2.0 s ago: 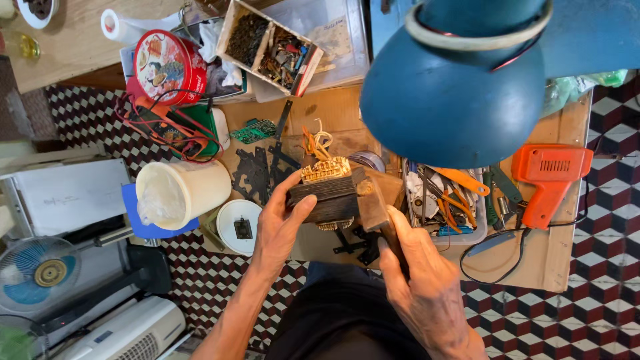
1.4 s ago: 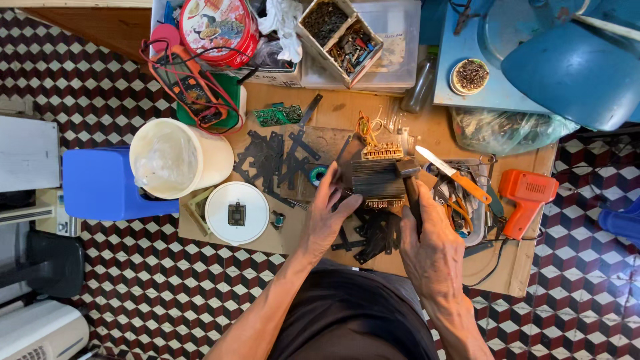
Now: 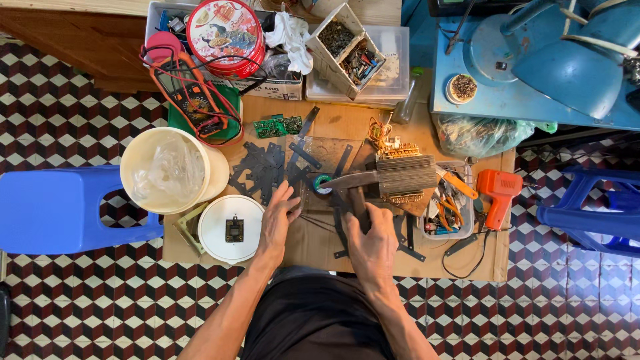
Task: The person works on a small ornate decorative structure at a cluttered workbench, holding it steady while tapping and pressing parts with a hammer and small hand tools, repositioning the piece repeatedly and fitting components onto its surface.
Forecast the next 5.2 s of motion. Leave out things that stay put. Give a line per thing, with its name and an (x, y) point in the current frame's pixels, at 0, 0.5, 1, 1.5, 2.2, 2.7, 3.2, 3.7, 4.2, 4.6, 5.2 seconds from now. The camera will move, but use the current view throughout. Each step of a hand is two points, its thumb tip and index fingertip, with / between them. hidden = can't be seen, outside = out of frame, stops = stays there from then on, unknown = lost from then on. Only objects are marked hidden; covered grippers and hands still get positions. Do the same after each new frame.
hammer with wooden handle: (359, 205) (345, 192) (352, 217) (439, 277) (617, 212) (639, 175) (622, 147) (602, 148) (582, 152) (566, 155) (568, 162)
thin dark metal strip: hidden hidden hidden hidden (311, 170) (325, 177) (435, 154) (435, 161) (439, 164) (440, 164) (433, 128)
left hand: (288, 195)/(286, 178) (296, 182)/(292, 170) (300, 163)/(285, 149) (308, 173)/(300, 168) (323, 167)/(314, 161) (332, 167)/(323, 167) (442, 157)/(443, 149) (441, 165)/(439, 159) (444, 169)/(443, 162) (444, 169)/(443, 161) (435, 136)/(430, 130)
right hand: (347, 217)/(360, 203) (346, 217)/(359, 204) (370, 253)/(379, 235) (429, 284)/(426, 269) (488, 239)/(475, 231) (498, 223)/(483, 216) (484, 205)/(471, 200) (483, 197)/(471, 198) (482, 198)/(470, 201) (474, 199)/(463, 196) (472, 213)/(478, 195)

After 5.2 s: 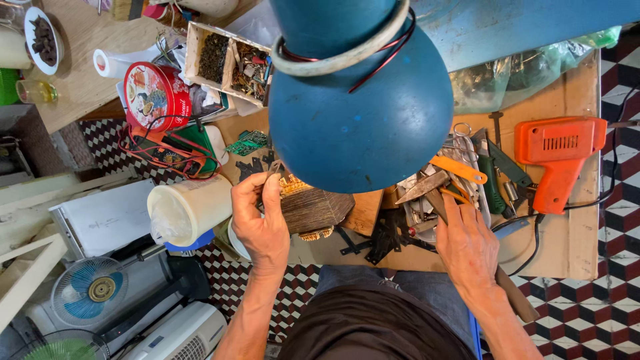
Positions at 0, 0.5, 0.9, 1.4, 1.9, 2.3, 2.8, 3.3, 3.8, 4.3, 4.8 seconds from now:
transformer with laminated core: (312, 208) (312, 208) (312, 208) (310, 211) (311, 200) (310, 201) (308, 201) (307, 199) stops
hammer with wooden handle: (443, 212) (367, 266) stops
knife with orange handle: (442, 163) (418, 180) (395, 196) (384, 195) (372, 195) (370, 194) (369, 194) (368, 192) (369, 190) (367, 188) (361, 189)
thin dark metal strip: (272, 172) (267, 173) (266, 186) (267, 170) (268, 158) (267, 158) (266, 158) (265, 156) stops
left hand: (275, 183)/(266, 178) (276, 169)/(269, 168) (280, 168)/(271, 164) (276, 164)/(269, 161) (270, 160)/(266, 160) stops
right hand: (440, 222)/(448, 194) (421, 160)/(423, 153) (402, 199)/(386, 181) (394, 210)/(364, 188) (388, 206)/(365, 188) (385, 206)/(361, 187) (383, 202)/(358, 186) (385, 200)/(359, 183) (386, 200)/(361, 183) (396, 194)/(358, 180) (391, 194)/(356, 180)

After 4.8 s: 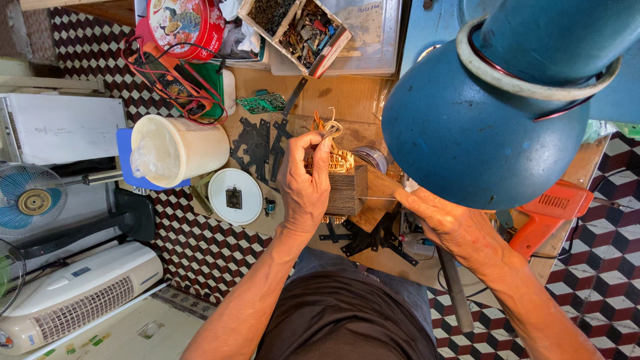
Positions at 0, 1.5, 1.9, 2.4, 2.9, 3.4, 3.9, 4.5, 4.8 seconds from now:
transformer with laminated core: (338, 190) (329, 189) (329, 190) (328, 192) (306, 201) (295, 208) (288, 209) stops
hammer with wooden handle: (447, 265) (447, 265) (447, 265) (447, 265) (422, 237) (311, 279) (231, 286) (205, 275) (191, 276)
knife with orange handle: (396, 199) (396, 200) (396, 200) (458, 201) (429, 190) stops
left hand: (327, 145)/(320, 143) (317, 209)/(334, 195) (318, 207)/(334, 197) (315, 205)/(334, 197) (294, 228)/(268, 173) (267, 217)/(275, 182) (258, 220)/(261, 186) (243, 246)/(249, 187) (239, 245)/(248, 187)
right hand: (423, 213)/(400, 191) (411, 216)/(398, 195) (411, 215)/(399, 195) (452, 207)/(446, 193) (417, 237)/(435, 223) (328, 274)/(348, 250) (269, 274)/(281, 257) (245, 266)/(252, 248) (232, 269)/(242, 249)

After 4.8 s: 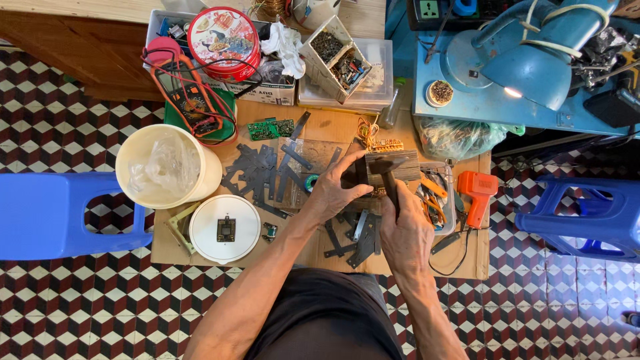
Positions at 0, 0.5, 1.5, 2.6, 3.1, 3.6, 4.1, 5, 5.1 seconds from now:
transformer with laminated core: (390, 168) (389, 168) (391, 169) (391, 169) (391, 169) (391, 169) (391, 169) (404, 163) (404, 164)
hammer with wooden handle: (390, 186) (425, 186) (343, 209) (360, 206) (415, 190) (433, 184) (486, 206) (553, 199) (553, 199)
thin dark metal strip: hidden hidden hidden hidden (275, 169) (291, 166) (423, 143) (436, 144) (436, 144)
left hand: (373, 190)/(364, 150) (372, 191)/(364, 150) (308, 184)/(292, 161) (285, 180)/(273, 166) (284, 166)/(272, 160) (303, 155)/(294, 158) (428, 148)/(423, 142) (438, 146)/(435, 141) (437, 146)/(434, 141)
right hand: (388, 198)/(397, 179) (417, 195)/(428, 179) (338, 221)/(352, 207) (351, 218)/(358, 205) (405, 190)/(401, 192) (426, 194)/(432, 185) (465, 202)/(471, 197) (467, 168)/(461, 157) (465, 169)/(459, 152)

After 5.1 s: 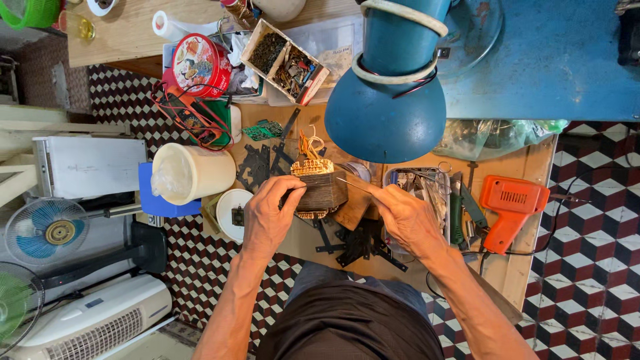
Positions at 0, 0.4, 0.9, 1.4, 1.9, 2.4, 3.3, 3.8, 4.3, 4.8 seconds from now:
transformer with laminated core: (319, 190) (318, 190) (318, 189) (318, 189) (318, 188) (318, 188) (310, 191) (293, 196) (285, 192) (276, 191)
knife with orange handle: (374, 193) (371, 194) (372, 198) (366, 196) (367, 189) (366, 189) (377, 186) (379, 179) (349, 176) (361, 179)
left hand: (300, 189)/(298, 183) (302, 191)/(303, 183) (304, 191)/(304, 183) (305, 190)/(304, 183) (304, 191)/(304, 182) (304, 190)/(305, 181) (294, 205)/(302, 181) (257, 199)/(245, 172) (257, 189)/(272, 170) (224, 189)/(243, 167)
right hand: (380, 205)/(367, 185) (383, 202)/(369, 185) (381, 205)/(371, 188) (378, 203)/(367, 187) (391, 196)/(367, 178) (385, 195)/(365, 178) (377, 199)/(364, 183) (346, 197)/(350, 202) (284, 189)/(312, 181) (293, 181)/(321, 174)

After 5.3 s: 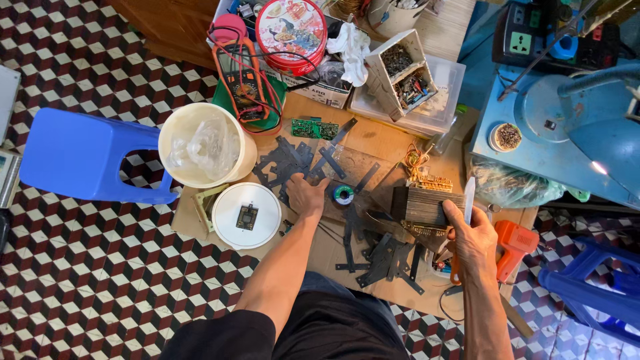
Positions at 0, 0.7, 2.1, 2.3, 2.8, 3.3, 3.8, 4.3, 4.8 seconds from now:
transformer with laminated core: (428, 207) (435, 214) (449, 214) (450, 214) (453, 214) (473, 211) stops
knife with orange handle: (467, 220) (497, 234) (478, 225) (482, 223) (493, 223) (495, 223) (490, 223) (489, 222) (494, 223)
thin dark metal strip: (310, 180) (310, 173) (436, 206) (436, 206) (436, 206) (478, 202) (477, 202) (474, 203) (468, 196)
left hand: (334, 168)/(301, 164) (316, 164)/(312, 165) (459, 215)/(445, 210) (459, 215)/(445, 210) (460, 214)/(442, 209) (481, 220)/(479, 211) (480, 217)/(482, 208) (474, 216)/(479, 209) (468, 202)/(466, 195)
right hand: (448, 203)/(452, 203) (495, 236)/(486, 223) (481, 231)/(476, 217) (483, 230)/(482, 215) (493, 230)/(494, 213) (497, 228)/(494, 216) (491, 229)/(490, 219) (492, 231)/(487, 215) (497, 231)/(491, 215)

